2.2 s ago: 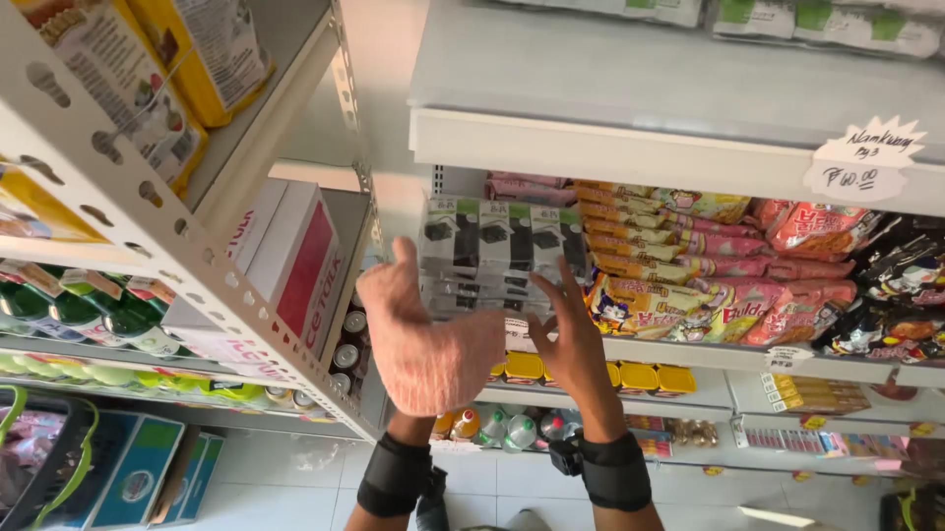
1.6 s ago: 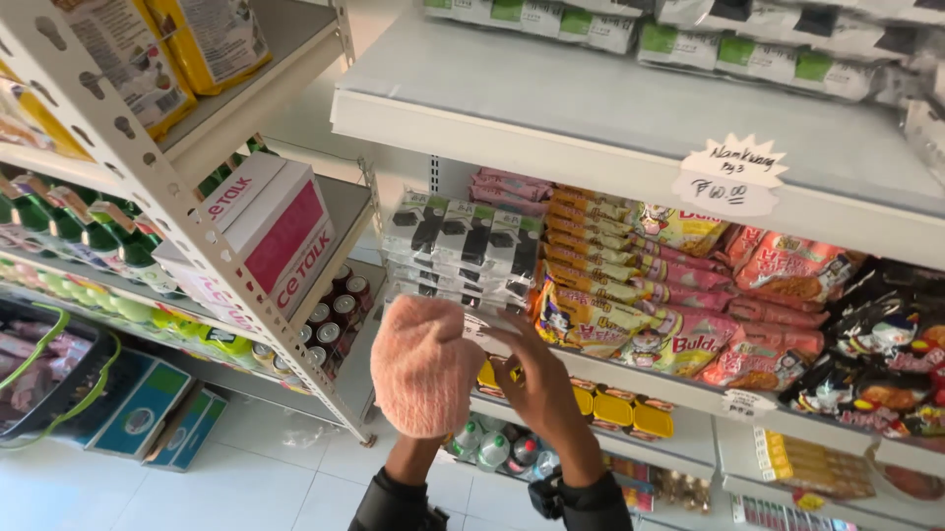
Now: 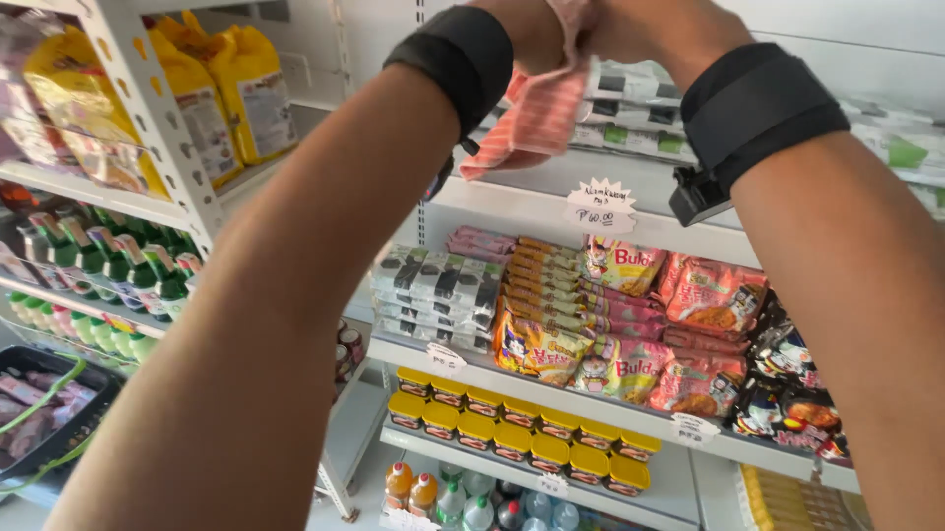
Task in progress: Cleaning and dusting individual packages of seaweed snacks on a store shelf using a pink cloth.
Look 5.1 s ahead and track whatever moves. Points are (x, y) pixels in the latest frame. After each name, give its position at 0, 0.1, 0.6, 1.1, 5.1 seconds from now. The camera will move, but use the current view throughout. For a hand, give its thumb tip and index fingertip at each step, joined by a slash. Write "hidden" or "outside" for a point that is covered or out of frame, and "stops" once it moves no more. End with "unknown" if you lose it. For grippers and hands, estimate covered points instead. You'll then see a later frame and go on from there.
pink cloth: (534, 106) (558, 121) (602, 192) (564, 199) (401, 109)
seaweed snack three-pack: hidden hidden (456, 81) (456, 81) (476, 103)
left hand: (543, 72)/(554, 59) (548, 91)/(554, 78) (589, 170)/(597, 165) (566, 173)/(578, 182) (400, 149)/(395, 154)
right hand: (613, 111)/(604, 82) (643, 129)/(636, 100) (655, 202)/(661, 199) (626, 201)/(634, 202) (490, 98)/(509, 78)

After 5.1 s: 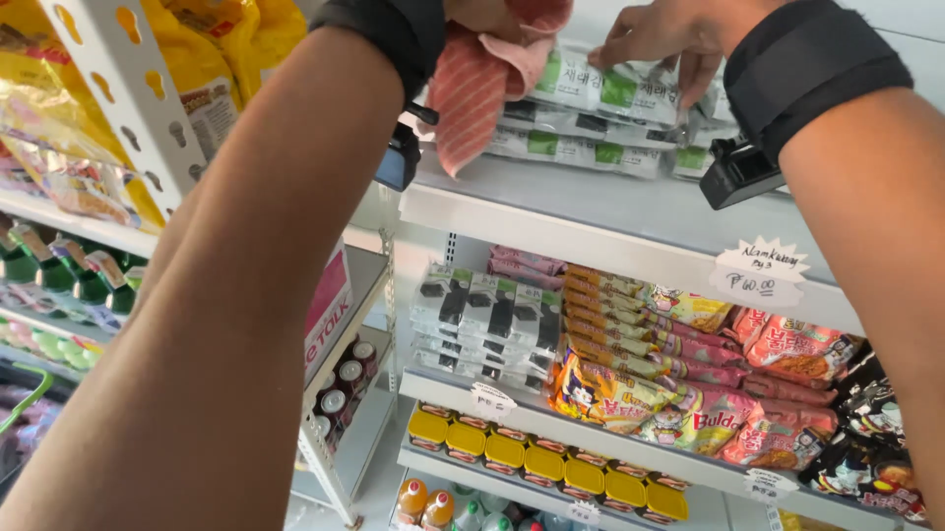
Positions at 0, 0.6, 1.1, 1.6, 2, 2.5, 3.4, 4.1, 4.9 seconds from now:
pink cloth: (480, 77) (459, 128) (568, 48) (527, 126) (521, 120) (468, 423) (528, 397) (599, 419) (515, 382)
seaweed snack three-pack: (598, 80) (624, 107) (598, 112) (614, 116) (674, 73) (600, 383) (576, 364) (535, 362) (505, 359)
left hand: (478, 136)/(462, 138) (601, 126)/(583, 134) (590, 49)/(594, 57) (558, 84)/(511, 53) (587, 76)/(505, 30) (486, 418)/(434, 370) (563, 405)/(509, 362) (640, 439)/(642, 383) (564, 424)/(565, 378)

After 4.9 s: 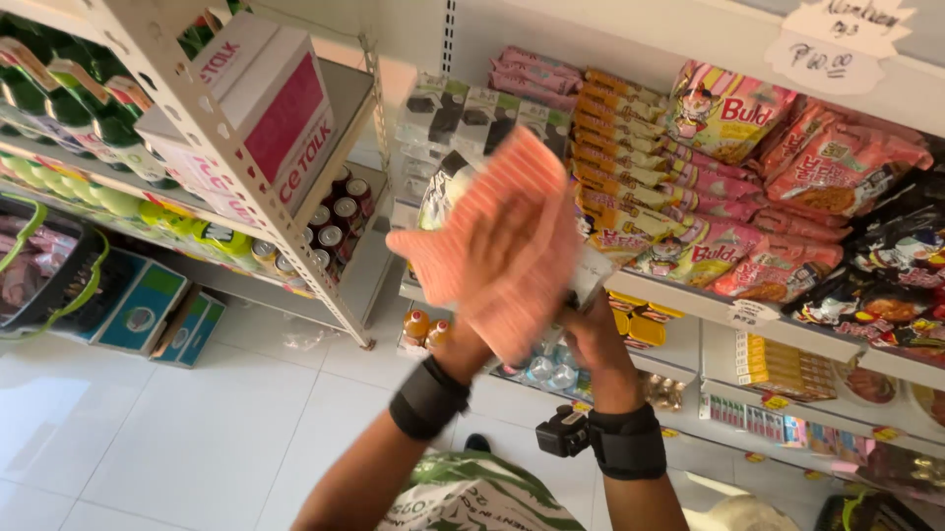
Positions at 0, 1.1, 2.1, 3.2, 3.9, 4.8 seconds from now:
pink cloth: (502, 243) (440, 308) (484, 260) (479, 288) (462, 276) (453, 263)
seaweed snack three-pack: (495, 221) (537, 240) (533, 251) (544, 218) (509, 264) (506, 260)
left hand: (553, 289)/(559, 239) (464, 342)/(476, 289) (507, 286)/(474, 202) (506, 333)/(518, 267) (487, 288)/(475, 220) (482, 305)/(476, 234)
right hand: (546, 310)/(555, 262) (609, 240)/(578, 196) (511, 311)/(542, 244) (571, 257)/(546, 230) (545, 266)/(533, 223) (546, 270)/(536, 224)

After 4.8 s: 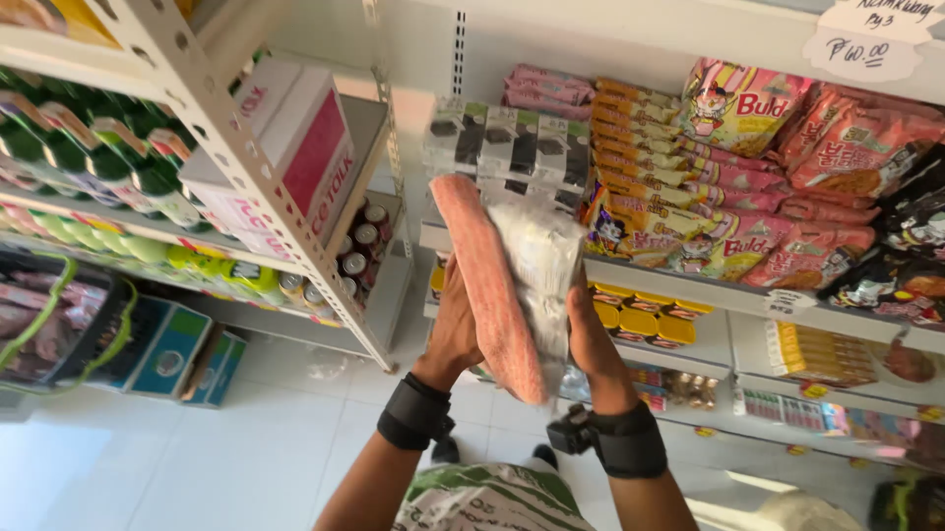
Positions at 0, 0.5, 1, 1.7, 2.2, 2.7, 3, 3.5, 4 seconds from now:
pink cloth: (490, 288) (494, 292) (519, 302) (574, 293) (618, 350) (614, 332) (574, 389) (450, 277) (415, 232)
seaweed snack three-pack: (540, 280) (542, 292) (558, 314) (610, 305) (653, 304) (663, 288) (608, 281) (550, 219) (516, 245)
left hand: (522, 326)/(509, 257) (533, 327)/(520, 259) (527, 305)/(508, 248) (583, 288)/(559, 241) (637, 383)/(629, 335) (614, 368)/(627, 352) (577, 350)/(545, 313) (469, 248)/(442, 223) (436, 213)/(427, 187)
right hand: (583, 286)/(564, 243) (581, 292)/(566, 244) (572, 309)/(568, 264) (671, 301)/(633, 263) (730, 256)/(666, 238) (745, 252)/(676, 230) (724, 253)/(695, 210) (629, 247)/(656, 201) (591, 258)/(604, 207)

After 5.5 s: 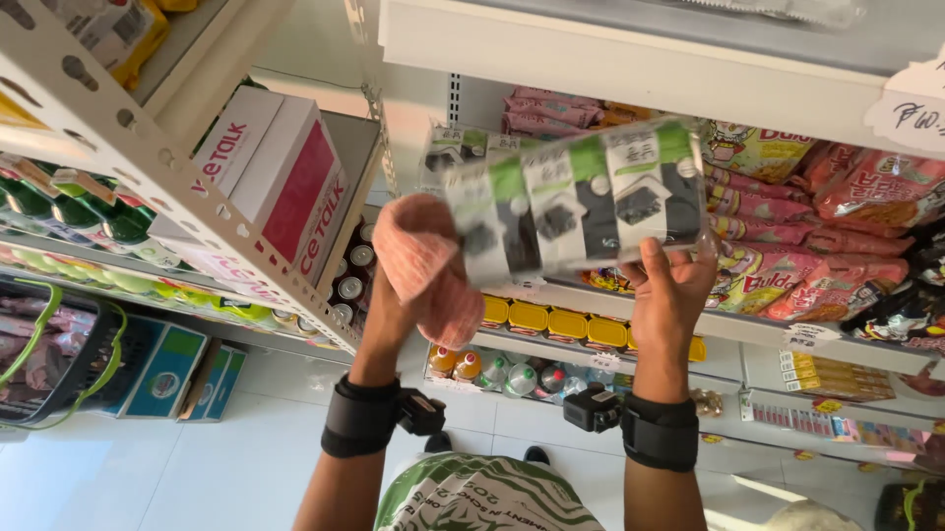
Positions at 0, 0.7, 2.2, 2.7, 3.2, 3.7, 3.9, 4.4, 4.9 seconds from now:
pink cloth: (425, 265) (417, 213) (675, 82) (598, 214) (536, 320) (485, 408) (496, 381) (600, 358) (566, 332)
seaweed snack three-pack: (573, 204) (508, 149) (746, 379) stops
seaweed snack three-pack: hidden hidden hidden outside outside (594, 309) (583, 288) (517, 260) (490, 246)
left hand: (446, 257)/(430, 214) (416, 196)/(405, 164) (552, 66)/(515, 26) unknown
right hand: (643, 248)/(691, 215) (587, 206)/(608, 179) outside outside outside (653, 345)/(759, 276) (643, 328)/(697, 262) (647, 307)/(617, 269) (590, 332)/(594, 275)

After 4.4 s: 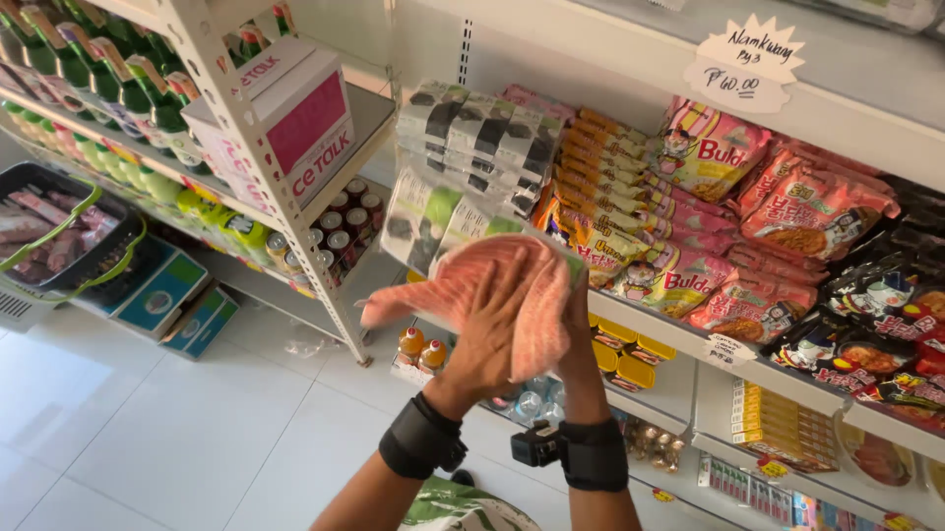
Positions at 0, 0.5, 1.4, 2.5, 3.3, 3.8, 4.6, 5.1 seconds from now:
pink cloth: (495, 295) (464, 258) (380, 182) (305, 206) (410, 282) (421, 263) (398, 271) (343, 238)
seaweed snack three-pack: (465, 236) (442, 214) (460, 252) (437, 231) (466, 217) (476, 210) (451, 224) (400, 220)
left hand: (538, 333)/(534, 264) (506, 319)/(510, 236) (405, 227)/(395, 181) (344, 210)/(330, 171) (402, 315)/(422, 267) (440, 309)/(451, 236) (424, 308)/(414, 223) (364, 215)/(345, 182)
right hand: (568, 294)/(554, 264) (510, 300)/(528, 259) (524, 253)/(498, 235) (556, 250)/(546, 245) (440, 250)/(490, 208) (441, 305)/(467, 246) (413, 313)/(475, 237) (425, 276)/(454, 218)

